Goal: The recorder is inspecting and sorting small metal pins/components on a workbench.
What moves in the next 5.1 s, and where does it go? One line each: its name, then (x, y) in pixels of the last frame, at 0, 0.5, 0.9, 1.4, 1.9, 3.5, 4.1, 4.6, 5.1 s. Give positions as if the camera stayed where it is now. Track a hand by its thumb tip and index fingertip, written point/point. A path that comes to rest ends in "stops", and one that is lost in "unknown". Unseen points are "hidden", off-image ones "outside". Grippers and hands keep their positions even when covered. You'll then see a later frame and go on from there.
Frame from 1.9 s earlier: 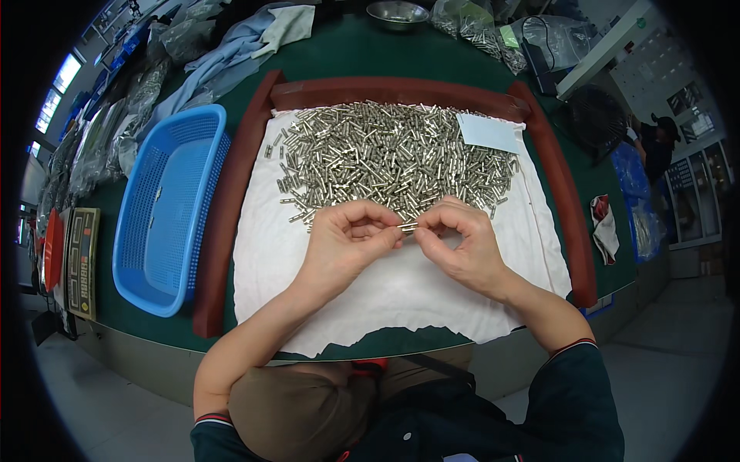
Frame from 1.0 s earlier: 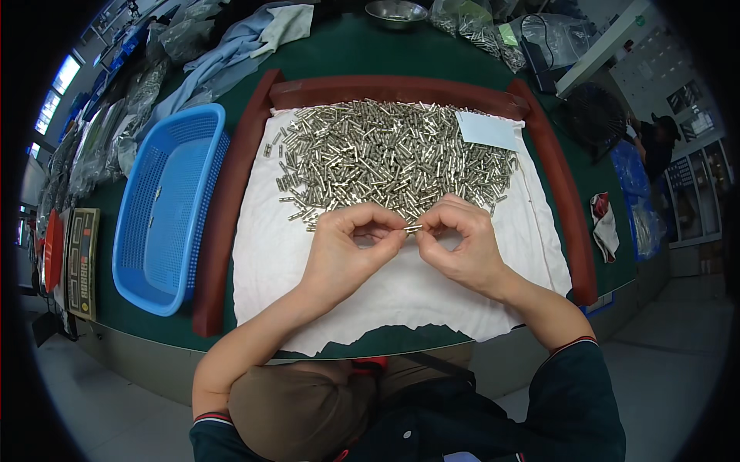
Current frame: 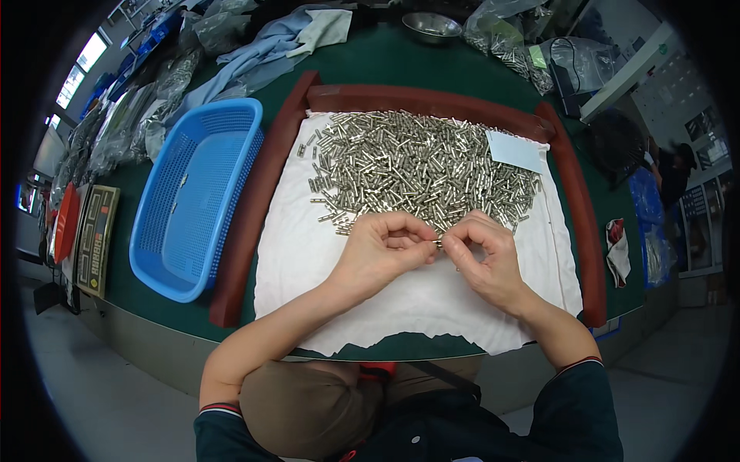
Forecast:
small silver metal pin: (438, 243) (444, 239) (404, 222) (300, 218) (210, 218) stops
left hand: (428, 249)/(430, 241) (430, 248)/(431, 239) (385, 228)/(388, 218) (193, 192)/(180, 175) (357, 206)/(354, 182) (424, 146)/(424, 140) (439, 145)/(441, 139) (443, 143)/(443, 140) (445, 240)/(448, 233)
right hand: (442, 242)/(445, 244) (442, 240)/(448, 243) (452, 236)/(451, 239) (449, 241)/(451, 242) (532, 180)/(538, 168) (495, 190)/(516, 220) unknown

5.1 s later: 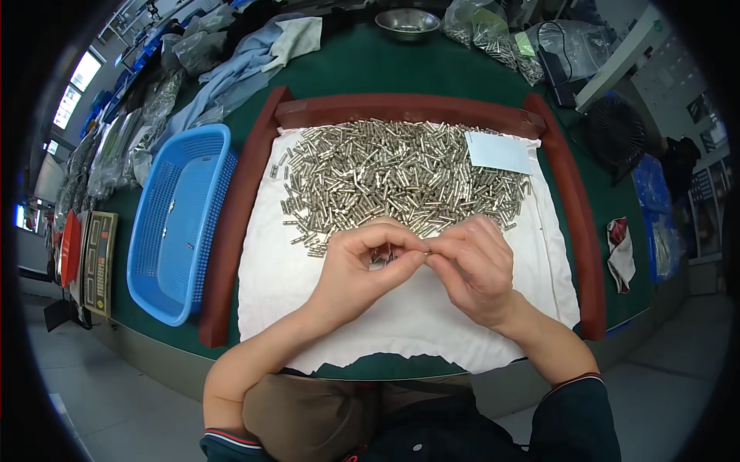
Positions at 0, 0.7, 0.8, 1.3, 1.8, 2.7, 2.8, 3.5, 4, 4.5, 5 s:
small bunch of silver metal pins: (427, 253) (418, 257) (418, 257) (416, 258) (408, 261) (395, 266) (397, 268) (397, 273) (399, 280) (403, 283) (402, 258)
left hand: (414, 260)/(418, 252) (404, 258)/(411, 250) (405, 258)/(411, 250) (404, 259)/(411, 252) (365, 239)/(369, 232) (374, 274)/(375, 270) (377, 274)/(378, 269) (385, 281)/(379, 276) (385, 284)/(385, 280) (387, 286)/(388, 281) (391, 263)/(393, 249)
right hand: (424, 259)/(429, 248) (419, 263)/(421, 251) (419, 263)/(421, 251) (417, 265)/(420, 252) (414, 271)/(422, 263) (410, 268)/(415, 266) (408, 271)/(414, 268) (410, 277)/(413, 271) (410, 282)/(415, 278) (414, 283)/(417, 281) (410, 262)/(411, 260)

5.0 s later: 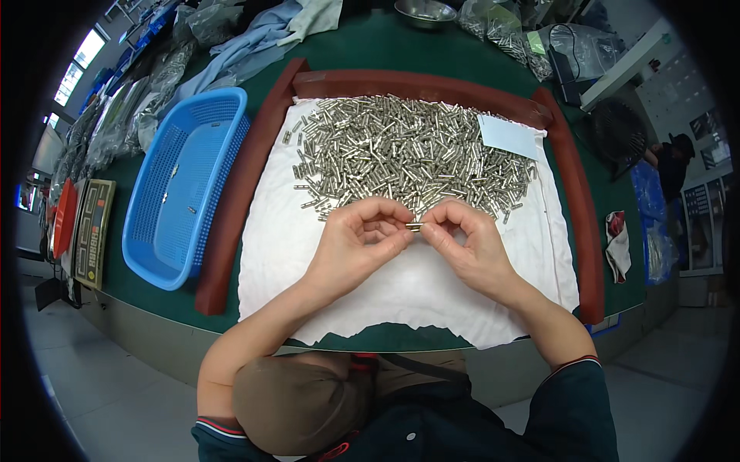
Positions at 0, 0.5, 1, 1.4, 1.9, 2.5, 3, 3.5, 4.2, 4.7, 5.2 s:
right hand: (421, 231)/(422, 230) (422, 228)/(424, 227) (423, 225)/(423, 227) (423, 228)/(425, 227) (427, 225)/(428, 228) (427, 226)/(430, 227) (423, 228)/(417, 219) (424, 226)/(415, 217) (423, 226)/(415, 217) (423, 228)/(414, 218) (429, 238)/(425, 227)

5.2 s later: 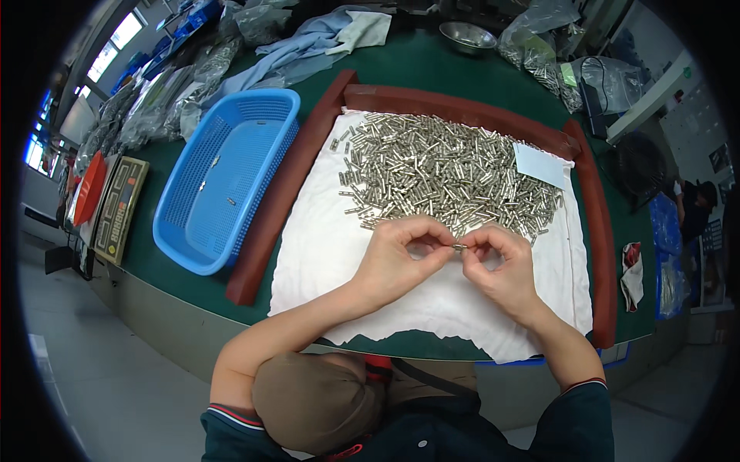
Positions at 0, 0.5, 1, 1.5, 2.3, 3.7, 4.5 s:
small bunch of silver metal pins: (458, 247) (462, 245) (451, 237) (453, 245) (355, 184) (374, 223) (469, 236)
left hand: (445, 255)/(446, 243) (448, 252)/(450, 243) (439, 243)/(437, 234) (438, 245)/(440, 238) (338, 194)/(341, 185) (362, 231)/(362, 223) (456, 244)/(457, 233)
right hand: (463, 255)/(460, 244) (463, 248)/(464, 244) (461, 243)/(458, 234) (460, 249)/(454, 237) (466, 242)/(462, 237) (465, 244)/(462, 240) (475, 238)/(475, 232)

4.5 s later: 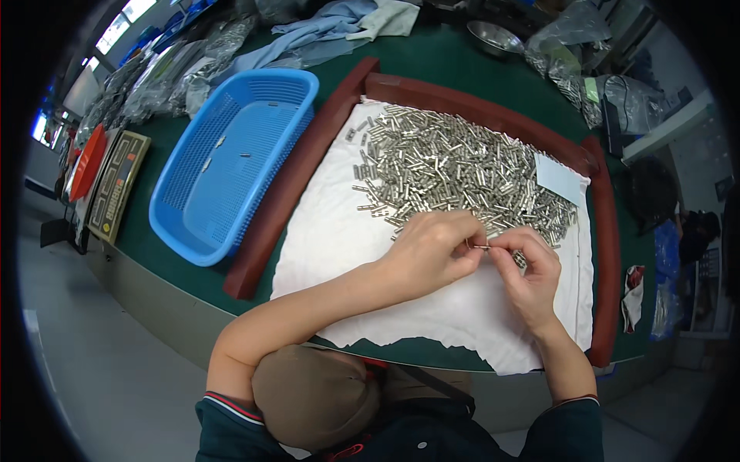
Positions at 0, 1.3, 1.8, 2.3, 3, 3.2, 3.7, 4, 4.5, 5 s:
small bunch of silver metal pins: (482, 246) (474, 240) (478, 251) (475, 241) (476, 243) (475, 242) (474, 241) (474, 241) (487, 243) (477, 200)
left hand: (469, 253)/(471, 241) (462, 245)/(462, 236) (468, 255)/(467, 248) (462, 242)/(462, 235) (461, 242)/(464, 238) (461, 239)/(466, 237) (460, 237)/(465, 235) (457, 235)/(466, 233) (470, 243)/(472, 239) (472, 211)/(471, 209)

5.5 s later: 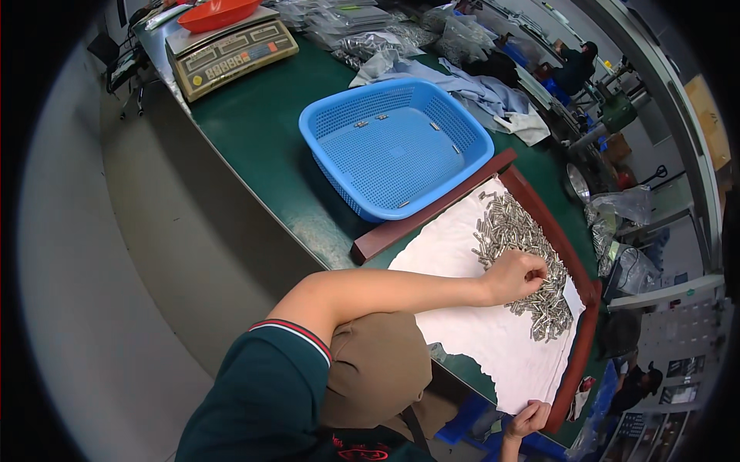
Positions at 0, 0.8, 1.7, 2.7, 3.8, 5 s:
small bunch of silver metal pins: (546, 280) (528, 263) (520, 252) (514, 307) stops
left hand: (536, 280)/(536, 277) (520, 263)/(521, 259) (512, 253)/(514, 246) (508, 301)/(509, 298) stops
right hand: (533, 406)/(526, 408) (528, 407)/(524, 406) (528, 427)/(529, 425) (516, 310)/(519, 312) stops

